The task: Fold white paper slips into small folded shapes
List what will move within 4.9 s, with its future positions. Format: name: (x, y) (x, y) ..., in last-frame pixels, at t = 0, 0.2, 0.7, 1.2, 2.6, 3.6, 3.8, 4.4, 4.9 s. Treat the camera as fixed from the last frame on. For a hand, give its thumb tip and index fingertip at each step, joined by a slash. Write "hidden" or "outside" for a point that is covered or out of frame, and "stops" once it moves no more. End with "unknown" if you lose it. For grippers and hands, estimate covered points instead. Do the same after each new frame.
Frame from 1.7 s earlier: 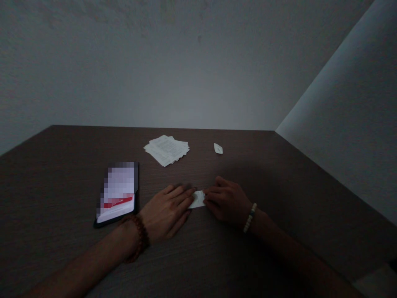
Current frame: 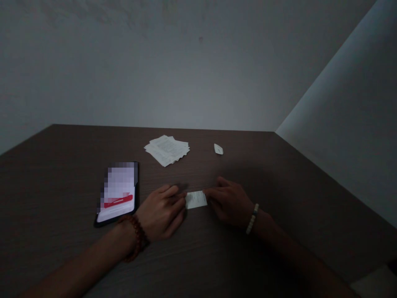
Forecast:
left hand: (185, 209)/(188, 206) (185, 215)/(186, 217) (188, 206)/(194, 202) (190, 209)/(193, 194) (190, 210)/(194, 196) (190, 223)/(195, 222) (190, 214)/(190, 209) (189, 210)/(191, 206) (184, 206)/(190, 203)
right hand: (212, 201)/(206, 200) (206, 200)/(201, 194) (201, 197)/(198, 194) (202, 196)/(196, 200) (209, 201)/(201, 200) (207, 204)/(201, 203) (205, 206)/(199, 202) (204, 212)/(197, 203) (201, 198)/(199, 198)

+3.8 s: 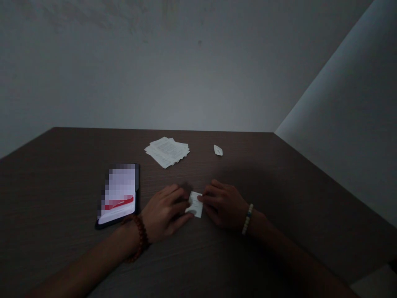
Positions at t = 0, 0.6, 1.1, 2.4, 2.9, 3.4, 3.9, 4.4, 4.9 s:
white printed paper slip: (195, 204) (194, 203) (193, 203) (196, 193) (198, 194) (198, 198) stops
left hand: (191, 215)/(191, 210) (190, 211)/(192, 207) (185, 207)/(191, 203) (189, 213)/(197, 201) (185, 209)/(194, 209) stops
right hand: (205, 207)/(200, 203) (205, 213)/(198, 204) (202, 199)/(200, 199) (203, 199)/(198, 192) (205, 198)/(199, 188) (203, 205)/(196, 194) stops

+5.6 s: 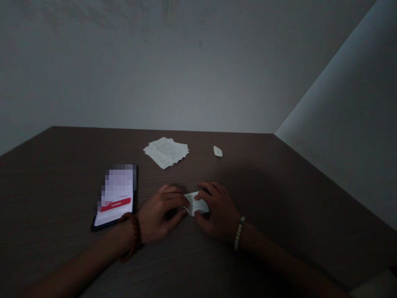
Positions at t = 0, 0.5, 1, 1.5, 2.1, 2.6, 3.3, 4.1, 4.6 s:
left hand: (185, 211)/(191, 211) (188, 205)/(186, 208) (188, 202)/(186, 206) (188, 203)/(187, 205) (188, 202)/(186, 205) (188, 203)/(185, 205) (189, 204)/(186, 207) (189, 203)/(185, 207) (180, 209)/(189, 206)
right hand: (198, 213)/(196, 200) (196, 215)/(195, 203) (196, 215)/(195, 203) (195, 215)/(194, 203) (195, 211)/(195, 203) (191, 214)/(191, 205) (189, 212)/(190, 206) (192, 214)/(190, 205) (191, 217)/(190, 205)

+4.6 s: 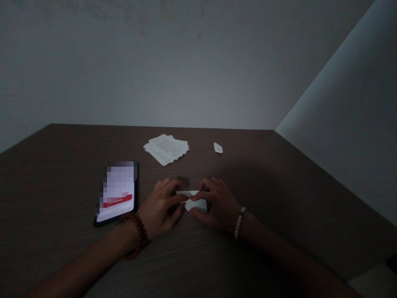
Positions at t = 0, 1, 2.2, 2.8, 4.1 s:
left hand: (181, 205)/(190, 201) (179, 214)/(188, 218) (177, 207)/(183, 207) (179, 217)/(191, 217) (173, 202)/(177, 203)

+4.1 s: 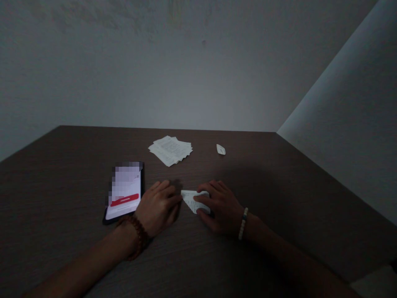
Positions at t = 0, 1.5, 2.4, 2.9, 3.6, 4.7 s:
left hand: (178, 201)/(182, 202) (177, 204)/(185, 199) (181, 214)/(193, 211) (183, 219)/(197, 211) (184, 221)/(198, 215) (185, 223)/(198, 218)
right hand: (199, 213)/(195, 202) (206, 219)/(193, 217) (217, 210)/(204, 202) (211, 206)/(205, 207) (204, 203)/(200, 198) (201, 200)/(198, 191)

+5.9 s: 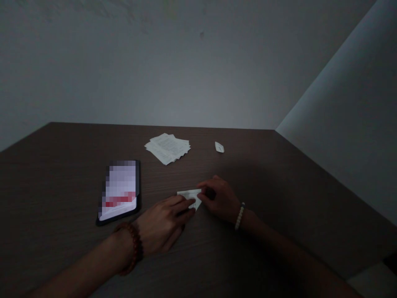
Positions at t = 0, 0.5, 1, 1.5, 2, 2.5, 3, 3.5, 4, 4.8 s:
left hand: (182, 224)/(197, 215) (182, 226)/(198, 216) (183, 224)/(199, 215) (182, 225)/(199, 217) (181, 226)/(201, 215) (182, 226)/(200, 216) (182, 227)/(201, 217) (182, 226)/(201, 215) (187, 212)/(194, 213) (187, 203)/(192, 194)
right hand: (201, 196)/(197, 189) (205, 194)/(204, 193) (208, 214)/(197, 211) (211, 210)/(199, 206) (210, 213)/(197, 212) (217, 203)/(202, 202) (214, 204)/(202, 200) (212, 204)/(201, 199) (197, 202)/(205, 200) (197, 201)/(197, 192)

